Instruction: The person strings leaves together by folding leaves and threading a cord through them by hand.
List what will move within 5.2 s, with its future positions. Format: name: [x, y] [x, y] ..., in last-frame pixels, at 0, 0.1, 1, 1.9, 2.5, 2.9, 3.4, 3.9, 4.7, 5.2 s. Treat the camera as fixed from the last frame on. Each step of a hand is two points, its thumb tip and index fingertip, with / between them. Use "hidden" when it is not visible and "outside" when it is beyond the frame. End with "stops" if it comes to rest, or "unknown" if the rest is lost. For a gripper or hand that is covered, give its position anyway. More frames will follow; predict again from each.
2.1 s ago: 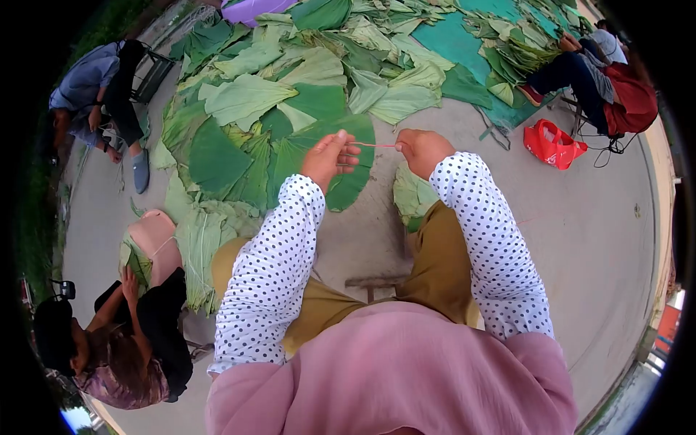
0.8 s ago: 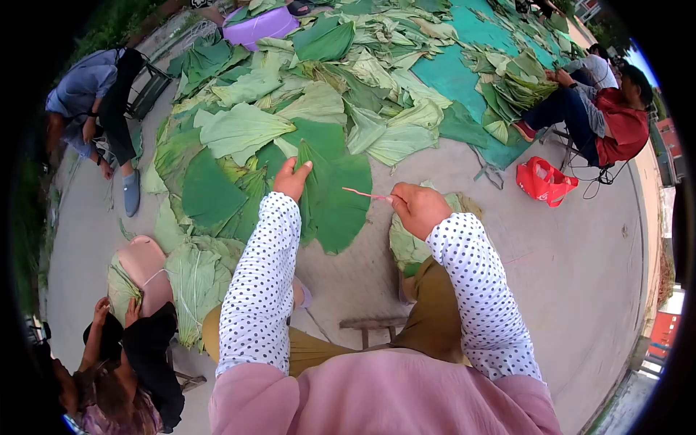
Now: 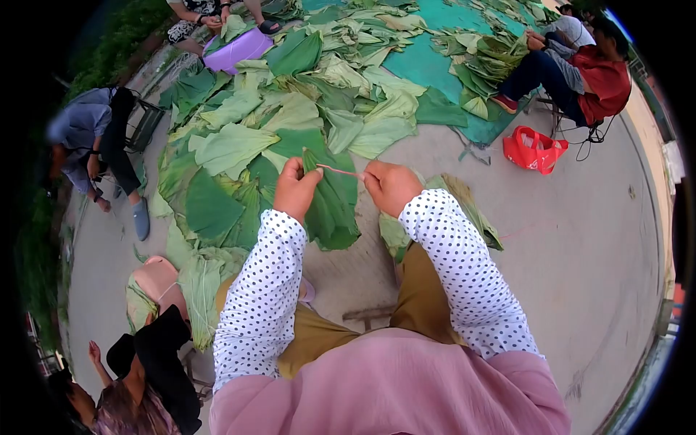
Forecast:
pink cord: [343, 172] [343, 170] [336, 168] [373, 171] [400, 176] [345, 181] [331, 188] [326, 185] [349, 162] [348, 156]
green lotus leaf with pale underside: [329, 196] [330, 195] [344, 195] [371, 203] [415, 208] [398, 219] [398, 219] [398, 219] hidden hidden
large green lotus leaf: [330, 206] [330, 206] [330, 206] [330, 206] [330, 206] [330, 206] [330, 206] [315, 195] [327, 194] [350, 190]
left hand: [319, 170]/[316, 164] [321, 167]/[316, 164] [346, 178]/[338, 176] [338, 165]/[341, 166] [342, 168]/[346, 170] [323, 165]/[330, 166] [271, 216]/[269, 220] [281, 193]/[273, 201] [304, 164]/[301, 148] [322, 160]/[317, 144]
right hand: [366, 177]/[372, 178] [366, 176]/[372, 177] [360, 175]/[367, 176] [407, 178]/[401, 170] [445, 211]/[444, 205] [361, 177]/[363, 177] [350, 184]/[352, 183] [342, 178]/[344, 177] [368, 170]/[371, 168] [368, 166]/[370, 166]

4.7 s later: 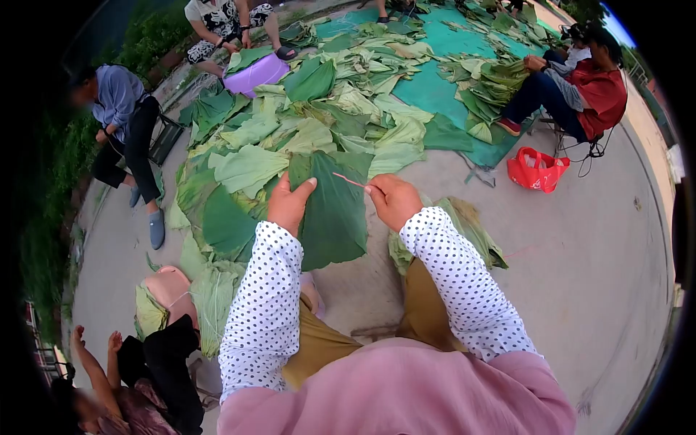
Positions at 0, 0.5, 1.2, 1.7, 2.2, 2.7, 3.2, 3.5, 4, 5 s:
pink cord: [352, 182] [352, 177] [358, 179] [352, 180] [352, 179] [358, 182] [349, 185] [356, 189] [383, 186] [416, 233]
large green lotus leaf: [332, 209] [353, 209] [339, 204] [347, 202] [345, 210] [350, 204] [360, 219] [356, 227] [388, 226] [430, 233]
left hand: [313, 183]/[310, 169] [328, 179]/[324, 166] [316, 177]/[316, 166] [330, 179]/[328, 171] [334, 180]/[331, 175] [343, 189]/[341, 184] [349, 185]/[351, 185] [352, 186]/[351, 186] [348, 179]/[349, 179] [382, 202]/[384, 197]
right hand: [369, 188]/[372, 187] [370, 186]/[372, 185] [372, 185]/[374, 183] [369, 187]/[370, 185] [370, 187]/[372, 185] [369, 187]/[372, 185] [369, 193]/[369, 187] [361, 199]/[355, 173] [421, 212]/[420, 201] [507, 261]/[514, 262]

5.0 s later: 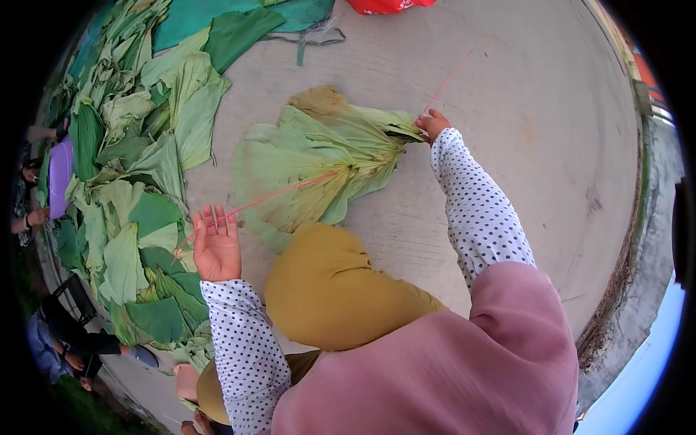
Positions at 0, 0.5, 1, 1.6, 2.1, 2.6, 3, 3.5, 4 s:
pink cord: [272, 196] [238, 182] [151, 362] [220, 322] [218, 316] [224, 312] [225, 312] [229, 313] [236, 298]
large green lotus leaf: [285, 187] [257, 187] [168, 322] [257, 317] [267, 310] [268, 308] [266, 308] [262, 296] [264, 294]
bundle of strung lotus leaves: [332, 154] [320, 143] [208, 155] [286, 220] stops
left hand: [200, 224]/[199, 212] [195, 208]/[200, 199] [136, 380]/[130, 369] [203, 340]/[201, 334] [206, 329]/[203, 326] [206, 322]/[208, 321] [207, 325]/[207, 322] [213, 335]/[212, 330] [226, 315]/[221, 311]
right hand: [420, 118]/[430, 110] [400, 85]/[396, 86] [273, 80]/[273, 85] [295, 190]/[297, 190] [297, 202]/[297, 202] [299, 200]/[297, 203] [303, 199]/[300, 200] [311, 184]/[306, 192] [313, 183]/[307, 192]

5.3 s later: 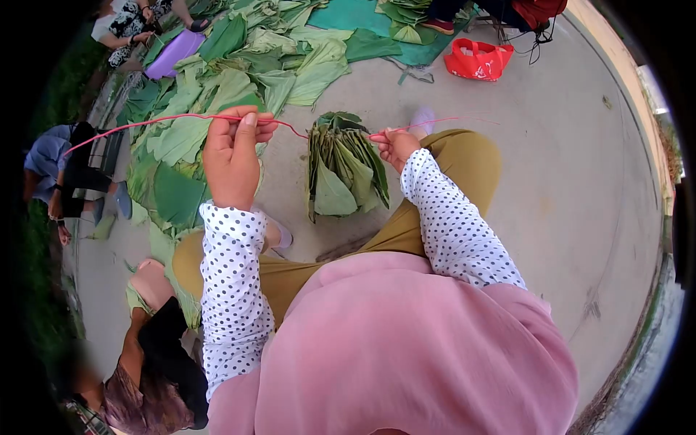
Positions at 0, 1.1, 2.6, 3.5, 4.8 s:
pink cord: [281, 123] [286, 154] [282, 167] [299, 161] [296, 163]
bundle of strung lotus leaves: [345, 163] [345, 157] [339, 168] [348, 160] [275, 157]
left hand: [241, 113]/[244, 108] [242, 169]/[245, 166] [253, 176]/[253, 174] [263, 171]/[267, 171] [264, 172]/[267, 171]
right hand: [390, 126]/[384, 129] [415, 110]/[407, 111] [405, 111]/[400, 116] [404, 127]/[404, 125] unknown

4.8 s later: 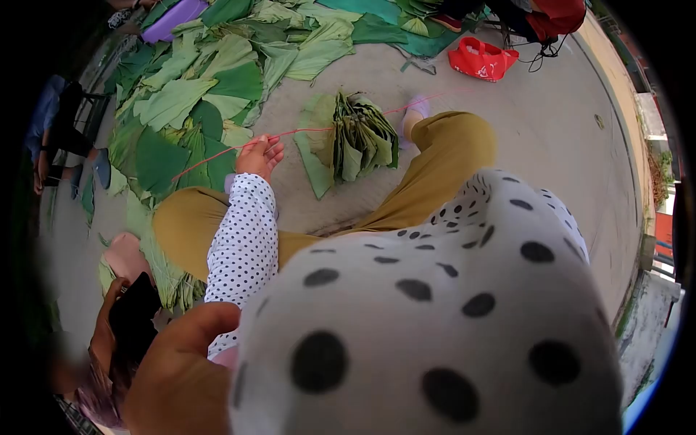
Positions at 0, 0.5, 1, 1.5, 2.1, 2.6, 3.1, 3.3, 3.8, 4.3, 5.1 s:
pink cord: [299, 130] [291, 132] [202, 155] [188, 137] [137, 108] [100, 188] [111, 221] [117, 220] [116, 220] [114, 233] [137, 114]
left hand: [264, 137]/[266, 136] [264, 140]/[267, 139] [267, 134]/[268, 129] [287, 137]/[284, 131] [268, 119]/[268, 113] [43, 222]/[48, 179] [39, 275]/[54, 256] [41, 270]/[59, 264] [46, 265]/[62, 261] [51, 270]/[60, 258] [154, 199]/[157, 200]

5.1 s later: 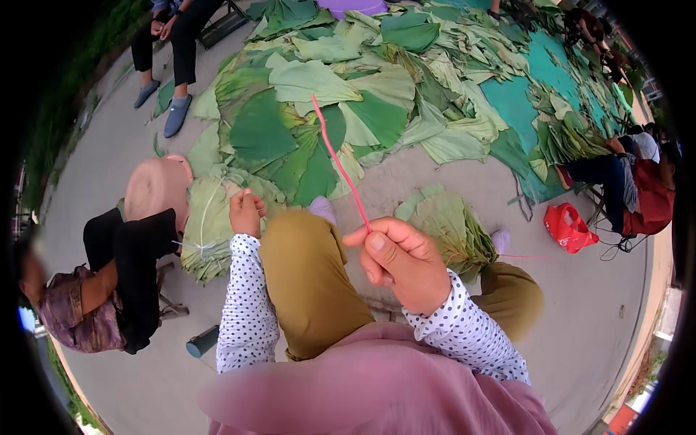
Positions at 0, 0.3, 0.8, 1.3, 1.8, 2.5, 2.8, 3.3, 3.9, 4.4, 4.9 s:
pink cord: [341, 169] [346, 120] [333, 115] [329, 119] [359, 139] [412, 141] [459, 180] [421, 290] [382, 252] [377, 243] [376, 223]
bunch of loose dark and pale lotus leaves: [261, 128] [261, 128] [261, 129] [269, 126] [362, 95] [380, 137] stops
left hand: [249, 190]/[250, 190] [278, 170]/[267, 174] [244, 136]/[212, 146] [254, 116]/[252, 120] [353, 95]/[344, 83] [377, 155]/[366, 132] [396, 119]/[394, 107] [409, 206]/[404, 193] [418, 223]/[415, 209] [410, 250]/[412, 235] [443, 269]/[451, 256]
right hand: [375, 236]/[350, 241] [359, 173]/[335, 178] [335, 140]/[320, 148] [333, 143]/[319, 148] [362, 175]/[346, 179] [431, 190]/[409, 191] [475, 246]/[454, 243] [457, 331]/[435, 322] [419, 280]/[401, 276] [407, 288]/[391, 284] [407, 268]/[391, 266]

